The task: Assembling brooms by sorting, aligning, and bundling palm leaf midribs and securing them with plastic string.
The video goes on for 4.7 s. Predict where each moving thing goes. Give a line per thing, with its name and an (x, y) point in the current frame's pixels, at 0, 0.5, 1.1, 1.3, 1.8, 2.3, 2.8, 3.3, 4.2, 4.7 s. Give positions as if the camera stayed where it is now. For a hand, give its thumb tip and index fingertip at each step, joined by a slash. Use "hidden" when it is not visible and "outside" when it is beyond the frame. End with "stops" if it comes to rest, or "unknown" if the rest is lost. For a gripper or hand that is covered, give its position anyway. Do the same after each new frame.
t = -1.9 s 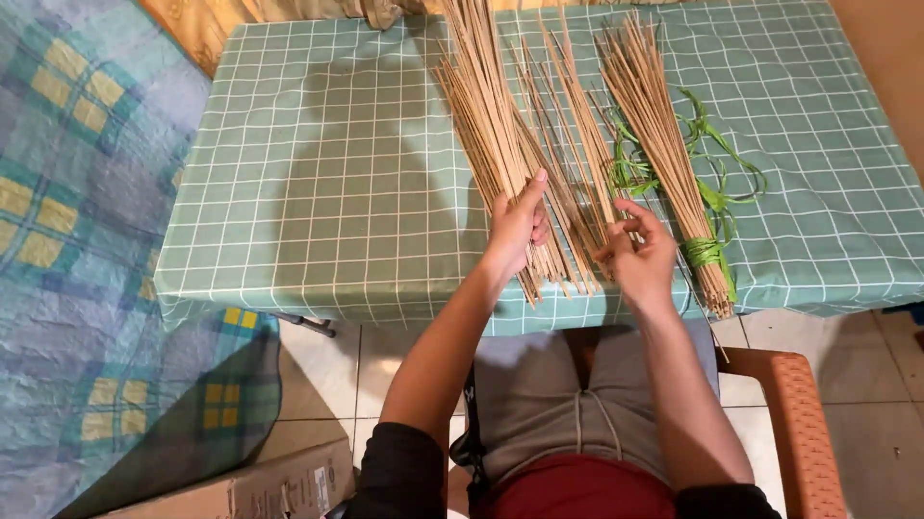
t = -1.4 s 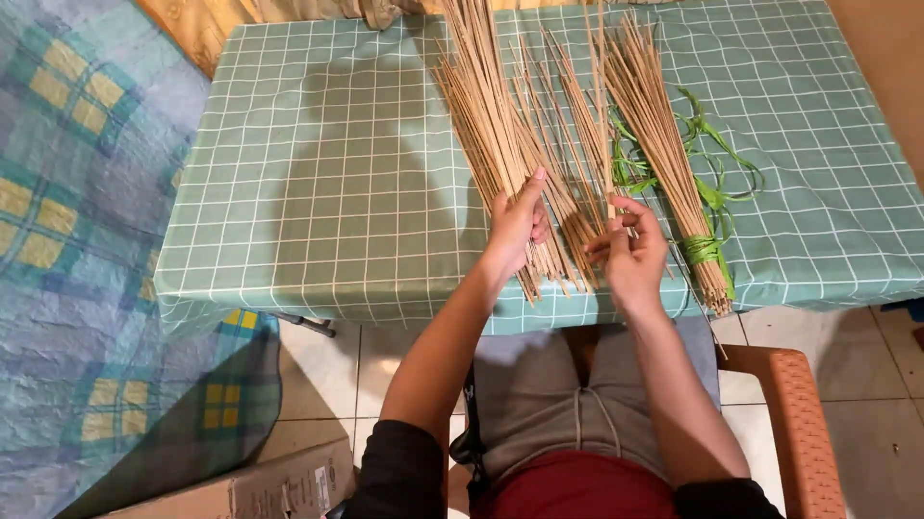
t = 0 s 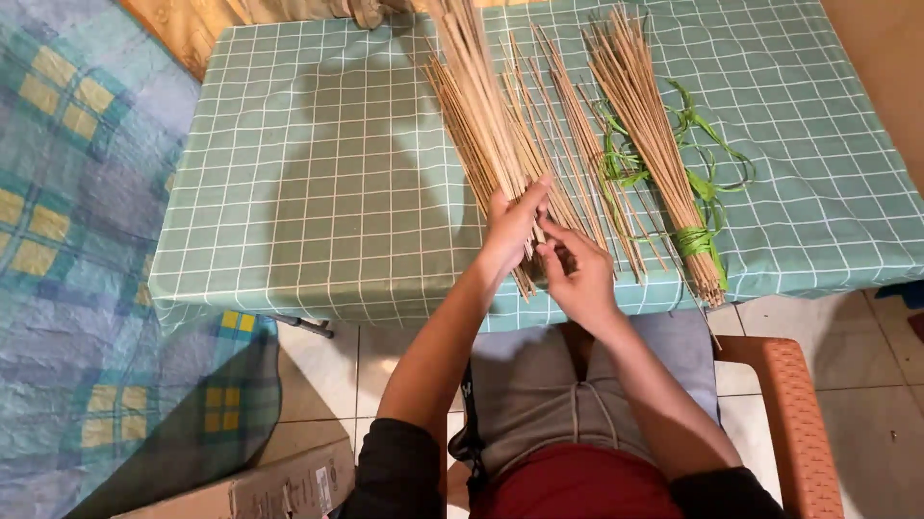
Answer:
untied bundle of palm midribs: (484, 112) (479, 110) (482, 74) (485, 54) (480, 60) (478, 62) (479, 68) (483, 54) (479, 81) (472, 80)
thin palm midrib: hidden hidden hidden hidden (545, 133) (553, 93) (519, 135) hidden hidden hidden
thin palm midrib: hidden hidden hidden hidden hidden hidden hidden hidden (533, 143) (576, 122)
left hand: (545, 177)/(536, 185) (532, 148)/(530, 197) (537, 159)/(521, 187) (538, 154)/(531, 178) (532, 162)/(521, 182) (526, 160)/(517, 192) (528, 159)/(522, 194) (542, 170)/(523, 181) (532, 187)/(520, 193) (531, 179)/(507, 186)
right hand: (541, 247)/(540, 225) (535, 265)/(551, 258) (560, 239)/(565, 212) (559, 242)/(570, 207) (572, 235)/(587, 186) (587, 213)/(605, 180) (549, 234)/(560, 201) (520, 252)/(526, 222) (537, 244)/(549, 233) (582, 229)/(581, 198)

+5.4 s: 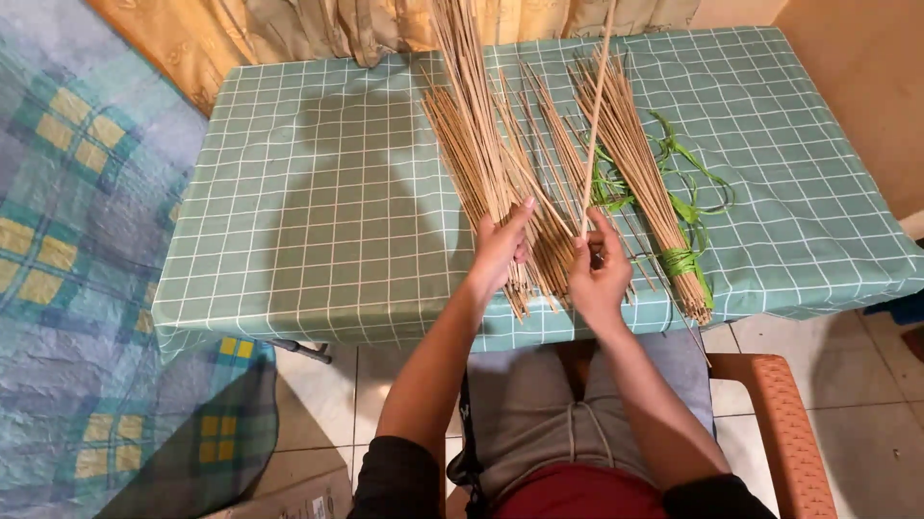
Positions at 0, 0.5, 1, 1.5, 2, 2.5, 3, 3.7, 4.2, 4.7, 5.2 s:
untied bundle of palm midribs: (478, 123) (481, 121) (442, 135) (458, 133) (457, 124) (455, 114) (453, 115) (457, 128) (424, 136) (411, 135) (453, 129)
thin palm midrib: hidden hidden hidden hidden hidden (585, 129) (517, 134) (544, 197) (529, 198) (517, 206) (561, 176)
left hand: (531, 200)/(511, 214) (537, 202)/(496, 220) (497, 185)/(509, 212) (529, 190)/(526, 228) (520, 185)/(510, 226) (519, 187)/(512, 217) (522, 189)/(511, 214) (524, 200)/(502, 210) (494, 185)/(501, 209) (470, 171)/(483, 205) (506, 188)/(507, 216)
right hand: (585, 244)/(593, 211) (528, 272)/(524, 247) (558, 255)/(548, 260) (562, 251)/(541, 247) (572, 256)/(573, 233) (604, 225)/(607, 198) (562, 243)/(562, 212) (515, 266)/(516, 248) (506, 296)/(512, 245) (586, 278)/(574, 233) (588, 248)/(585, 228)

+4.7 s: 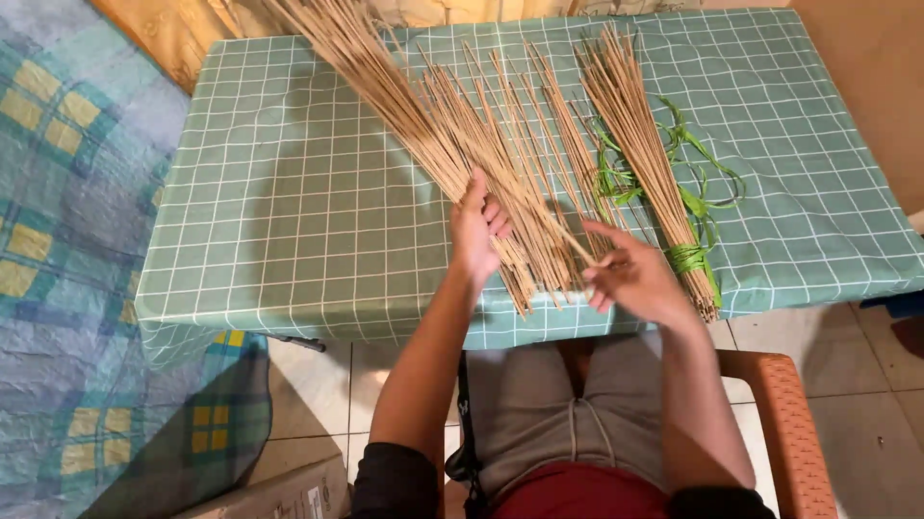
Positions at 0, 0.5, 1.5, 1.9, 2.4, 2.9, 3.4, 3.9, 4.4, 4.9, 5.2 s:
untied bundle of palm midribs: (409, 123) (454, 115) (415, 121) (485, 123) (530, 122) (511, 117) (510, 119) (498, 113) (500, 114) (491, 111) (420, 121)
thin palm midrib: (520, 199) (568, 167) hidden hidden hidden hidden hidden hidden hidden hidden hidden
thin palm midrib: hidden hidden hidden hidden hidden hidden (575, 171) (571, 162) (548, 143) hidden hidden
left hand: (473, 162)/(486, 199) (509, 181)/(509, 209) (519, 184)/(515, 193) (547, 196)/(526, 211) (560, 216)/(537, 219) (550, 209)/(539, 217) (548, 204)/(537, 217) (546, 196)/(529, 216) (552, 188)/(544, 210) (556, 193)/(538, 211) (481, 170)/(503, 203)
right hand: (591, 275)/(579, 229) (594, 244)/(592, 223) (579, 268)/(547, 260) (586, 227)/(576, 230) (589, 251)/(592, 250) (592, 250)/(597, 248) (616, 237)/(616, 235) (629, 232)/(626, 208) (590, 245)/(582, 222) (540, 264)/(550, 258) (601, 249)/(583, 263)

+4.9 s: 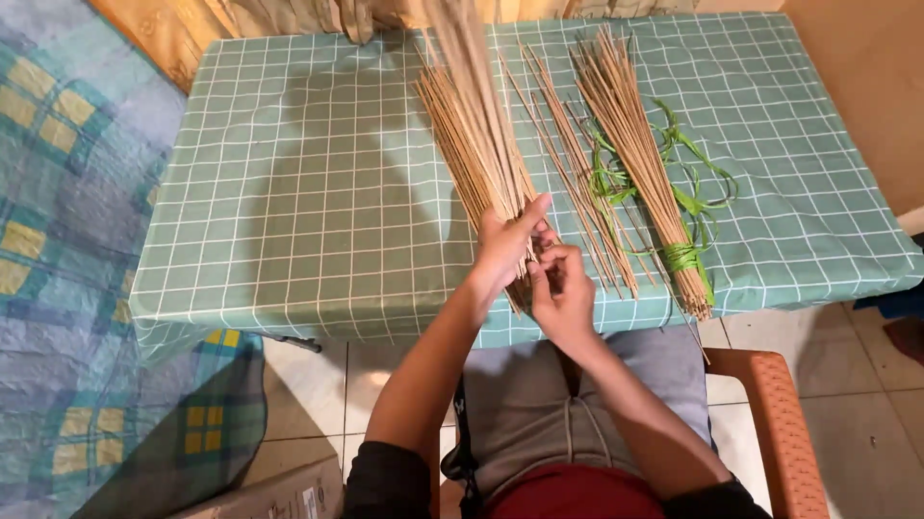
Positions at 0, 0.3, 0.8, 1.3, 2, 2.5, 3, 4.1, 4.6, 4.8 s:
untied bundle of palm midribs: (485, 112) (414, 122) (447, 125) (440, 126) (449, 118) (464, 119) (464, 118) (461, 131) (471, 120) (472, 120)
thin palm midrib: hidden hidden hidden hidden (529, 167) (580, 134) hidden hidden hidden hidden
thin palm midrib: hidden hidden hidden hidden hidden hidden hidden hidden (551, 179) (560, 161)
left hand: (549, 194)/(531, 212) (475, 171)/(497, 204) (539, 190)/(529, 232) (515, 187)/(502, 220) (522, 188)/(506, 223) (530, 185)/(512, 223) (534, 185)/(526, 219) (531, 192)/(516, 220) (540, 205)/(529, 225) (537, 200)/(526, 222)
right hand: (533, 265)/(543, 258) (593, 250)/(575, 264) (557, 245)/(549, 240) (551, 262)/(557, 246) (564, 252)/(568, 224) (588, 231)/(592, 199) (524, 270)/(522, 249) (569, 247)/(580, 235) (597, 234)/(597, 235) (626, 226)/(623, 228)

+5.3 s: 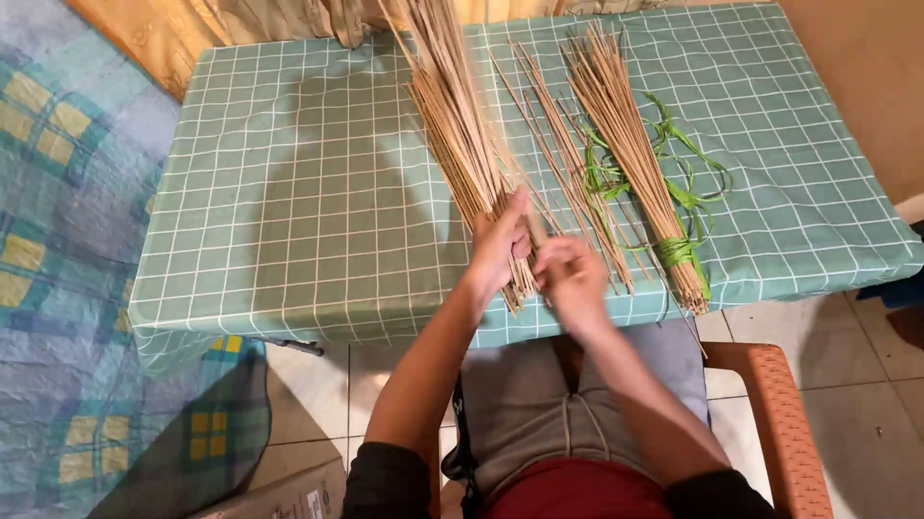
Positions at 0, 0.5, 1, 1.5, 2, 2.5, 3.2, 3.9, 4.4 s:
untied bundle of palm midribs: (462, 123) (458, 119) (432, 116) (434, 122) (403, 122) (428, 121) (467, 120) (465, 126) (442, 121)
thin palm midrib: hidden hidden hidden hidden hidden (559, 139) (509, 164) hidden hidden
left hand: (529, 185)/(525, 217) (527, 186)/(497, 206) (510, 180)/(505, 198) (536, 195)/(519, 215) (510, 185)/(501, 219) (520, 185)/(509, 216) (548, 197)/(511, 215) (559, 205)/(541, 212) (520, 190)/(509, 210)
right hand: (547, 255)/(539, 258) (525, 267)/(523, 271) (541, 258)/(535, 268) (565, 253)/(540, 245) (573, 244)/(569, 224) (601, 230)/(602, 201) (539, 254)/(543, 231) (566, 259)/(549, 252) (557, 264)/(568, 252)

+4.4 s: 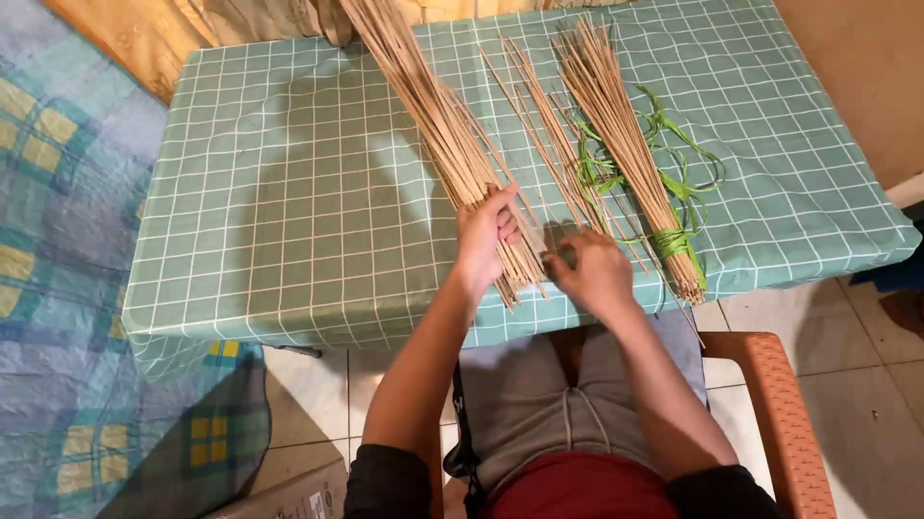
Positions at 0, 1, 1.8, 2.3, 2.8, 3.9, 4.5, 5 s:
untied bundle of palm midribs: (433, 118) (458, 113) (434, 115) (374, 129) (407, 125) (427, 127) (387, 131) (424, 124)
left hand: (513, 186)/(503, 206) (528, 184)/(502, 208) (515, 186)/(509, 202) (464, 162)/(462, 190) (503, 177)/(491, 193) (498, 175)/(496, 197) (471, 175)/(486, 196) (508, 177)/(514, 212)
right hand: (553, 259)/(564, 247) (565, 215)/(559, 210) (529, 247)/(539, 240) (587, 301)/(571, 294) (542, 270)/(556, 266) (559, 241)/(551, 239) (532, 253)/(533, 254) (554, 258)/(542, 253)

